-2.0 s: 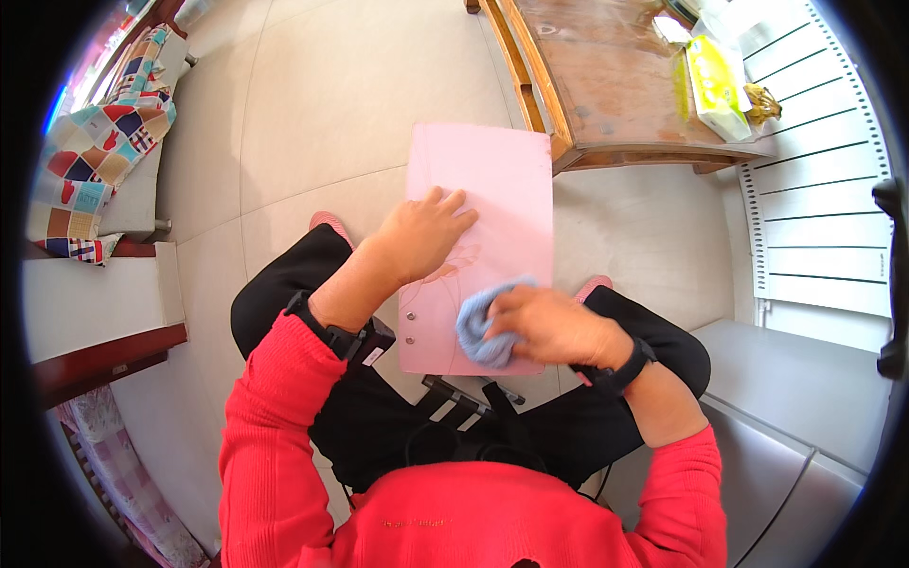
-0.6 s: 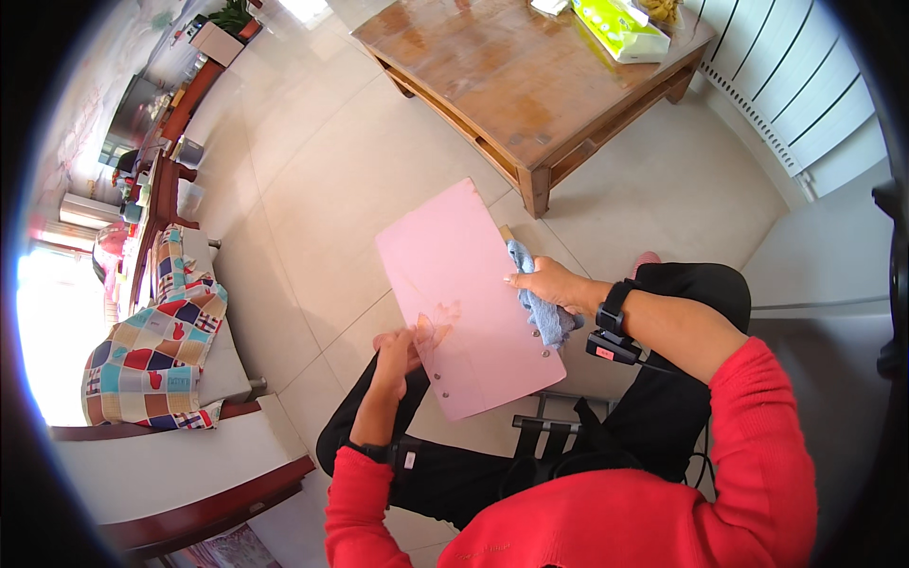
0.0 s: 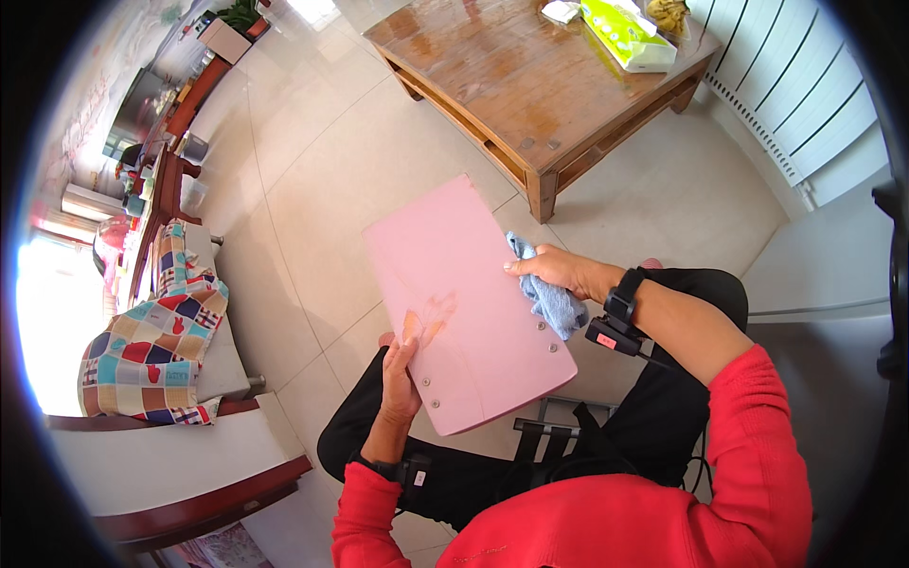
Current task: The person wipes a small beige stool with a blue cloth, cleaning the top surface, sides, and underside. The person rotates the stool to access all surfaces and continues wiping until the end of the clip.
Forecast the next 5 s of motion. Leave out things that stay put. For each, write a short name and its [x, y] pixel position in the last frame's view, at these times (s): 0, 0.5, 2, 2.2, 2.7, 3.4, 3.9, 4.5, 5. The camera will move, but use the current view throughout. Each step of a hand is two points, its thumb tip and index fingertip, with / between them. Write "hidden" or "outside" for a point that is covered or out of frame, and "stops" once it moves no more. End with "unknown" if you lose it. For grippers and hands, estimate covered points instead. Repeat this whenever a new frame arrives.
small beige and pink stool: [469, 305] [472, 309] [487, 309] [503, 322] [489, 302] [482, 293] [446, 294] [467, 272] [472, 293]
blue cloth: [547, 288] [537, 272] [541, 252] [551, 258] [525, 232] [519, 244] [490, 268] [403, 259] [462, 257]
left hand: [412, 341]/[424, 318] [401, 317]/[416, 307] [415, 288]/[433, 280] [424, 286]/[442, 278] [412, 268]/[431, 261] [408, 270]/[413, 270] [398, 251]/[376, 240] [372, 238]/[361, 217] [479, 244]/[474, 211]
right hand: [503, 268]/[517, 277] [508, 242]/[515, 255] [494, 241]/[530, 244] [501, 242]/[545, 257] [492, 213]/[513, 231] [501, 228]/[506, 233] [486, 289]/[490, 250] [472, 367]/[449, 326] [492, 398]/[490, 390]

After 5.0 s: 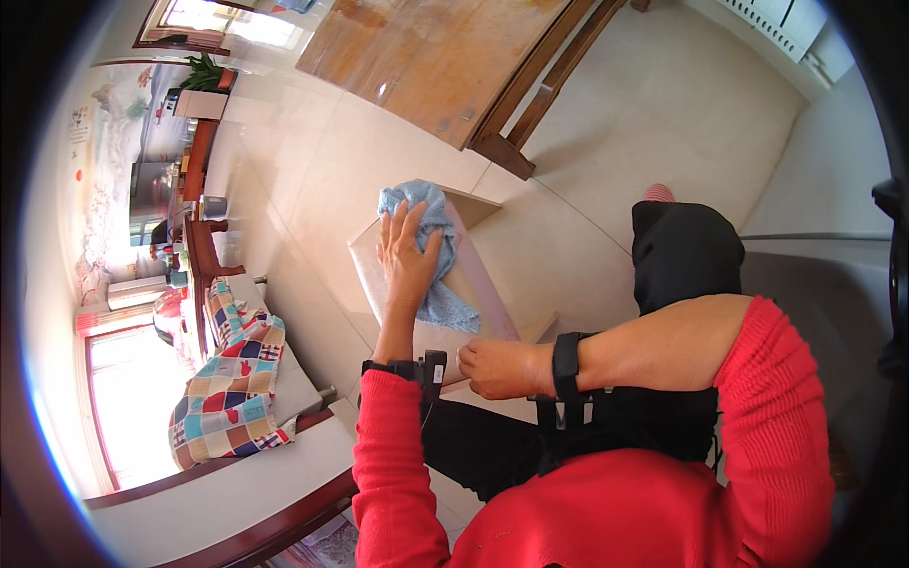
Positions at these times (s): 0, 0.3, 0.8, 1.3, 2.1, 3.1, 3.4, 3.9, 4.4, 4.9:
blue cloth: [426, 253] [447, 284] [442, 301] [413, 240] [334, 203] [256, 241] [284, 288] [422, 277] [431, 277] [302, 276]
left hand: [439, 235]/[424, 205] [472, 299]/[458, 265] [445, 300]/[439, 266] [395, 207]/[385, 190] [271, 252]/[278, 221] [200, 291]/[203, 262] [213, 331]/[227, 290] [323, 286]/[327, 261] [446, 318]/[440, 302] [207, 328]/[186, 318]
right hand: [487, 379]/[486, 371] [498, 382]/[497, 376] [506, 394]/[509, 392] [501, 388]/[505, 386] [506, 381]/[510, 378] [504, 379]/[509, 379] [506, 379]/[509, 378] [511, 380]/[515, 380] stops

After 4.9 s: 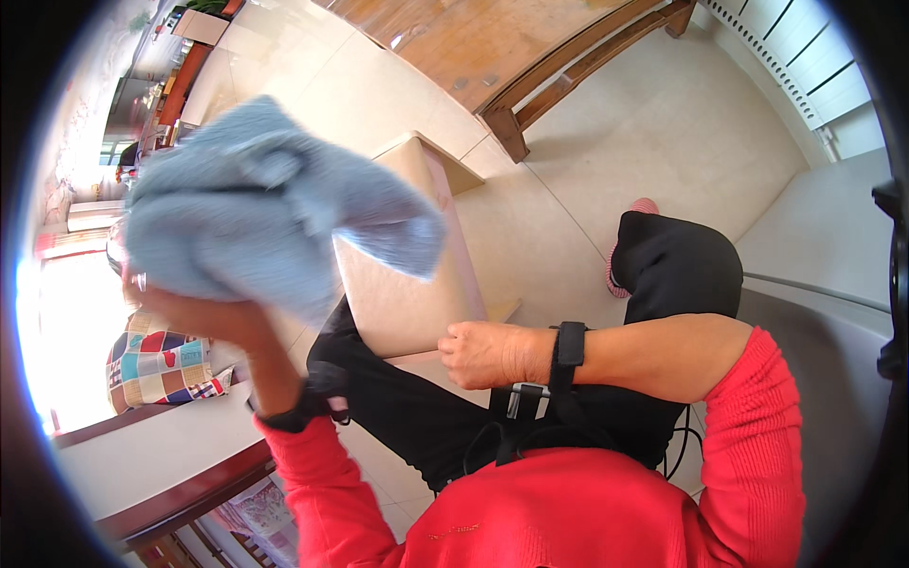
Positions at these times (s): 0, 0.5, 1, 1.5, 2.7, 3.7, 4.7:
blue cloth: [277, 210] [382, 196] [261, 211] [372, 245] [410, 282] [387, 208] [390, 270]
left hand: [157, 257]/[136, 242] [220, 147]/[206, 114] [156, 203]/[160, 183] [299, 220]/[276, 192] [442, 330]/[446, 285] [394, 181]/[388, 147] [333, 202]/[331, 186]
right hand: [474, 367]/[478, 367] [475, 361]/[479, 363] [475, 361]/[478, 362] [476, 360]/[480, 361] [473, 373]/[476, 369] [465, 387]/[467, 384] [418, 363]/[389, 353]

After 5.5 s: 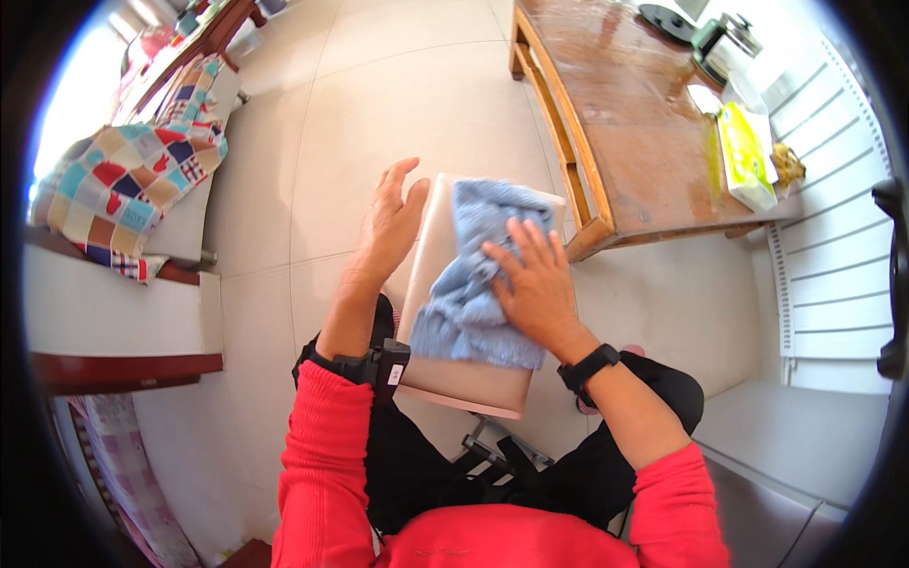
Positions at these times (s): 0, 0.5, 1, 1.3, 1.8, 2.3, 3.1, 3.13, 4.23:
blue cloth: [480, 273] [458, 301] [534, 240] [524, 270] [479, 319] [494, 244] [507, 250] [501, 255] [408, 310]
left hand: [423, 181]/[412, 163] [447, 179]/[445, 160] [441, 230]/[444, 202] [430, 239]/[436, 216] [427, 239]/[435, 219] [413, 228]/[425, 199] [469, 347]/[464, 344] [480, 373]/[475, 368] [549, 422]/[541, 423]
right hand: [492, 281]/[489, 245] [435, 366]/[426, 319] [525, 262]/[535, 234] [507, 299]/[517, 269] [489, 361]/[482, 333] [486, 286]/[488, 254] [503, 296]/[502, 264] [497, 307]/[495, 275] [432, 352]/[409, 329]

